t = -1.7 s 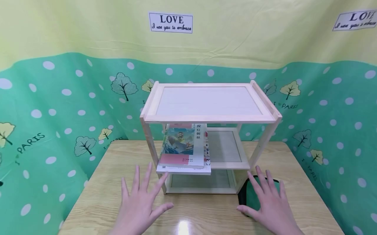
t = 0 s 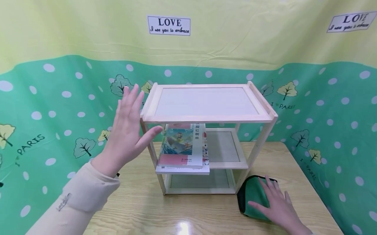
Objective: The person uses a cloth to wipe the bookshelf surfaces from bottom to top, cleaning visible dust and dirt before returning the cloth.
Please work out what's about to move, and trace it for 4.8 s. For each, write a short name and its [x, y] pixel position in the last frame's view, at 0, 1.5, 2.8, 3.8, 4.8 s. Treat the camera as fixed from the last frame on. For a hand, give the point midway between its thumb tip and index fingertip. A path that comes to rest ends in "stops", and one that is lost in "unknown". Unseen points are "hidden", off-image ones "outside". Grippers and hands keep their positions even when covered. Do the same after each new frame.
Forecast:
green cloth with black trim: [259, 198] [259, 198] [259, 197] [258, 199] [256, 207]

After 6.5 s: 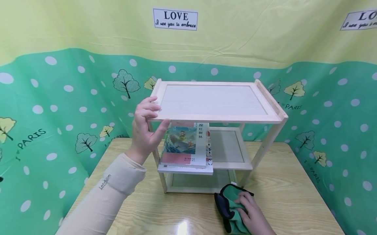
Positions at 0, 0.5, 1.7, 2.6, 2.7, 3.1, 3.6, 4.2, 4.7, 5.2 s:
green cloth with black trim: [234, 208] [227, 203] [218, 190] [216, 190] [217, 190] [217, 191] [215, 191] [210, 191] [207, 191] [201, 191]
right hand: [233, 209] [226, 204] [215, 186] [206, 188] [208, 188] [209, 189] [207, 191] [202, 190] [200, 190] [194, 190]

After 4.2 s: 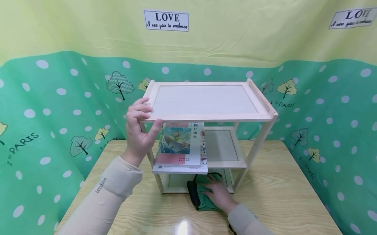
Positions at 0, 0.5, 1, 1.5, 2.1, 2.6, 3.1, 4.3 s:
green cloth with black trim: [206, 191] [203, 191] [197, 191] [190, 191] [182, 191] stops
right hand: [198, 190] [196, 190] [190, 190] [183, 191] [174, 191] stops

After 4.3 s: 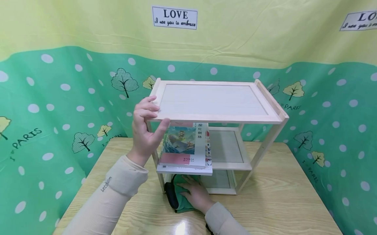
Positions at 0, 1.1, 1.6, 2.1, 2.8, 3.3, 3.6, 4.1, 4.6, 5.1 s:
green cloth with black trim: [183, 192] [185, 187] [187, 188] [187, 188] [190, 189] [193, 190] stops
right hand: [176, 191] [178, 184] [180, 185] [179, 186] [182, 186] [186, 187] stops

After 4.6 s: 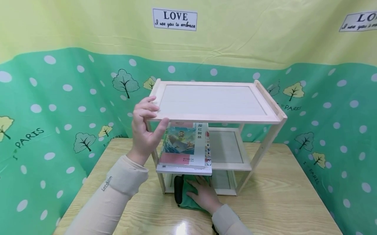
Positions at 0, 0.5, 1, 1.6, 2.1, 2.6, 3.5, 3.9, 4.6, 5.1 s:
green cloth with black trim: [193, 191] [193, 191] [193, 191] [193, 191] [195, 192] [204, 192] [212, 192] [213, 192] [217, 191] [217, 192]
right hand: [185, 189] [184, 189] [184, 189] [185, 189] [189, 190] [200, 191] [209, 192] [211, 191] [215, 191] [215, 191]

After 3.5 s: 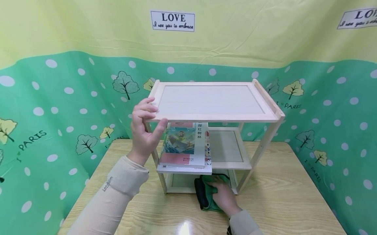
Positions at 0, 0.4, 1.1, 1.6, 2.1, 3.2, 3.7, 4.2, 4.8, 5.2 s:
green cloth with black trim: [213, 191] [214, 191] [218, 191] [218, 191] [218, 191] [212, 192] [208, 192] [203, 192] [198, 192] [196, 193]
right hand: [210, 191] [212, 191] [215, 190] [215, 190] [217, 191] [209, 193] [205, 193] [200, 192] [196, 192] [194, 192]

